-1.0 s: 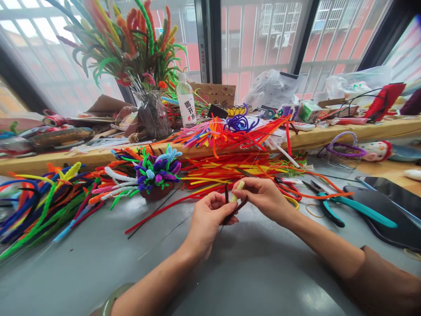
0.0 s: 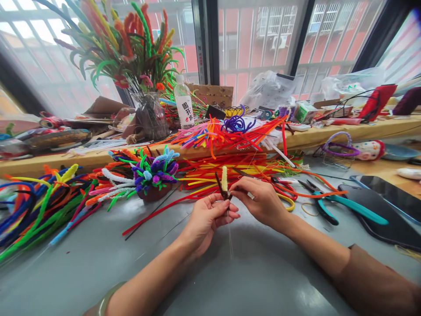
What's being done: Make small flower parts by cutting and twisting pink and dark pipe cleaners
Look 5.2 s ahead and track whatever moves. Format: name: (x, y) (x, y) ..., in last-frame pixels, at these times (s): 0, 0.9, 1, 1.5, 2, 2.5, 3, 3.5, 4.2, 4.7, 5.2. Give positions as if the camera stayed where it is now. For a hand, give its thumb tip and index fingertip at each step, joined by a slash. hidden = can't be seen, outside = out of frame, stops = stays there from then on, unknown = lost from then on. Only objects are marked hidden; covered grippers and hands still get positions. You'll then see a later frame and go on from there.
pale yellow and dark brown pipe cleaner flower on wire: (224, 186) (238, 197) (232, 192) (168, 212) (160, 231) (148, 230) stops
left hand: (233, 201)/(230, 201) (236, 207)/(233, 209) (227, 202)/(223, 204) (155, 222)/(153, 226) (163, 237)/(168, 223) (233, 229)/(212, 199) (234, 208)/(221, 184) (233, 200)/(216, 180) (230, 199)/(217, 185) (258, 255)/(253, 249) (120, 167)/(136, 162)
right hand: (233, 191)/(231, 194) (244, 173)/(241, 175) (251, 165)/(246, 168) (249, 176)/(245, 176) (237, 189)/(230, 184) (222, 193)/(213, 185) (235, 180)/(231, 181) (236, 181)/(233, 185) (223, 188)/(217, 182) (212, 186)/(209, 185) (159, 219)/(162, 220)

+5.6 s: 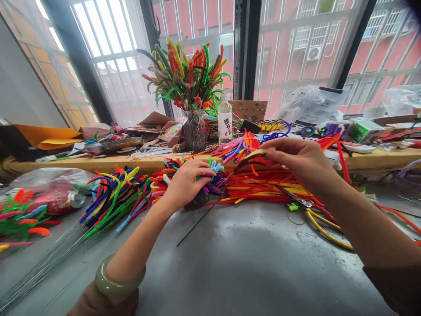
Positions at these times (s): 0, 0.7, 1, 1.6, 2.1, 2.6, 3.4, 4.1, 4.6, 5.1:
pale yellow and dark brown pipe cleaner flower on wire: (250, 157) (233, 152) (222, 159) (210, 158) (201, 177) hidden hidden (230, 158) (248, 141) hidden
left hand: (210, 177)/(216, 176) (196, 171)/(206, 168) (195, 171)/(204, 166) (194, 170)/(204, 165) (197, 171)/(205, 167) (200, 170)/(206, 165) (196, 175)/(192, 184) (190, 180)/(204, 187) (201, 188)/(204, 187) (202, 182)/(206, 182)
right hand: (265, 153)/(260, 149) (248, 151)/(238, 147) (235, 157)/(225, 155) (220, 154)/(211, 154) (207, 177)/(202, 179) unknown

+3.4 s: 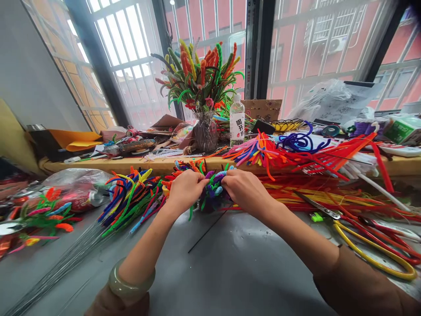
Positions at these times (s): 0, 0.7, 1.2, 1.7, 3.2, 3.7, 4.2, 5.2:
pale yellow and dark brown pipe cleaner flower on wire: hidden (245, 162) (268, 145) hidden hidden hidden (212, 199) (206, 183)
left hand: (207, 179)/(203, 188) (201, 184)/(216, 193) (213, 193)/(216, 193) (214, 187)/(218, 187) (208, 174)/(210, 178) (209, 175)/(209, 180) (212, 170)/(217, 177) (211, 184)/(212, 188)
right hand: (225, 185)/(227, 189) (243, 164)/(236, 164) (265, 148)/(256, 150) unknown

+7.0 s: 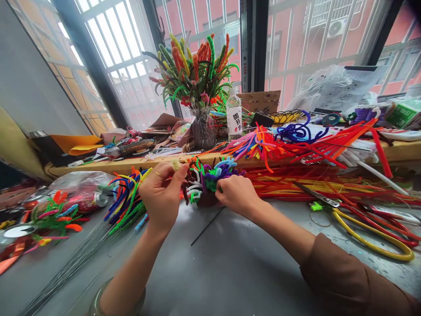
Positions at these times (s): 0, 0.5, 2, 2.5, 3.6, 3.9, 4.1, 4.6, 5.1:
pale yellow and dark brown pipe cleaner flower on wire: (177, 167) (191, 174) (203, 163) (204, 156) (217, 163) (219, 168) (218, 170) (212, 153) (216, 162)
small basket of multicolored pipe cleaner flowers: (205, 181) (209, 180) (209, 183) (208, 188) (208, 188) (208, 188) (208, 188) (212, 184) (214, 185)
left hand: (187, 168)/(186, 178) (202, 175)/(201, 182) (211, 174)/(211, 181) (214, 163)/(210, 179) (208, 173)/(216, 171) (208, 174)/(219, 170) (213, 176)/(224, 167) (220, 158)/(219, 157) (220, 163)/(222, 163)
right hand: (221, 190)/(223, 192) (222, 185)/(223, 188) (223, 184)/(220, 186) (212, 173)/(218, 171) (214, 175)/(215, 177) (212, 178)/(211, 175) (213, 179)/(212, 178) (219, 179)/(212, 178) (221, 178)/(214, 176)

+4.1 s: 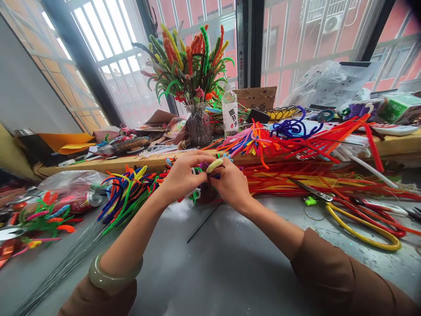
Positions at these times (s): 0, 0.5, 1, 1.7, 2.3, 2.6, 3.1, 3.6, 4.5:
pale yellow and dark brown pipe cleaner flower on wire: (214, 167) (206, 150) (211, 159) (209, 172) (209, 178) (199, 192) (199, 202) stops
small basket of multicolored pipe cleaner flowers: (204, 186) (208, 180) (210, 182) (213, 182) (209, 179) (209, 179) (206, 184) (218, 186) (214, 183)
left hand: (208, 172)/(220, 163) (214, 154)/(214, 153) (215, 159)/(217, 159) (211, 174)/(209, 177) (192, 163)/(198, 162) (202, 184)/(210, 192) (206, 178)/(205, 172) (213, 175)/(215, 177) (204, 160)/(203, 169)
right hand: (208, 176)/(208, 175) (214, 176)/(208, 175) (217, 174)/(210, 173) (222, 178)/(211, 175) (241, 167)/(241, 172) (227, 189)/(214, 186) (223, 214)/(205, 196) (232, 225)/(218, 206) (260, 174)/(249, 184)

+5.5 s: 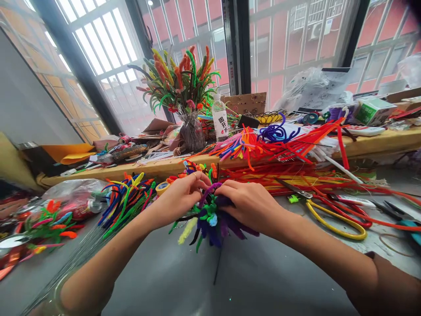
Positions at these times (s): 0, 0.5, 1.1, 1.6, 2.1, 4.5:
small basket of multicolored pipe cleaner flowers: (212, 214) (211, 216) (212, 214) (210, 213) (207, 209) (191, 190)
left hand: (203, 194)/(212, 188) (213, 203)/(212, 191) (205, 195)/(207, 193) (195, 183)/(204, 180) (208, 183)/(211, 179) (146, 177)/(171, 178)
right hand: (221, 205)/(215, 196) (213, 190)/(225, 189) (215, 182)/(229, 194) (250, 155)/(249, 169) (238, 227)/(234, 227) (211, 201)/(208, 186)

